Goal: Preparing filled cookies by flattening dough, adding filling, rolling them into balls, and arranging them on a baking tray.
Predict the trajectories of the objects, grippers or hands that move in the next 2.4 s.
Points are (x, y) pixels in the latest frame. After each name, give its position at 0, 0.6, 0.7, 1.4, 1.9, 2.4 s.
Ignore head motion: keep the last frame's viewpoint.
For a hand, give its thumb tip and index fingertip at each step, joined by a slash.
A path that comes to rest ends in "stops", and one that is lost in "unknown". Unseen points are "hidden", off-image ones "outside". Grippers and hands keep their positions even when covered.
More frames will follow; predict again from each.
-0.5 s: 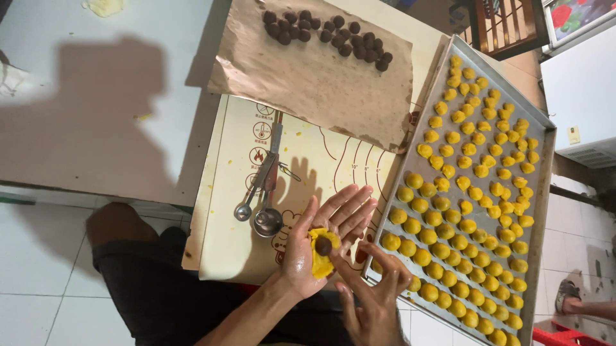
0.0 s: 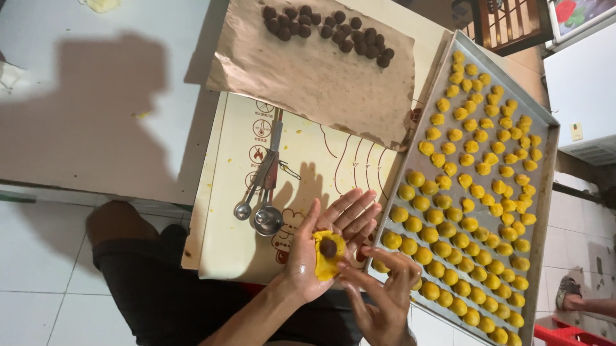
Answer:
left hand: (317, 198)/(363, 192) (338, 228)/(363, 193) (340, 226)/(363, 188) (340, 207)/(375, 198) (337, 208)/(365, 200) (338, 210)/(368, 208)
right hand: (340, 279)/(342, 266) (326, 289)/(351, 237) (325, 288)/(354, 237) (326, 272)/(349, 247) (333, 276)/(343, 242) (334, 268)/(345, 253)

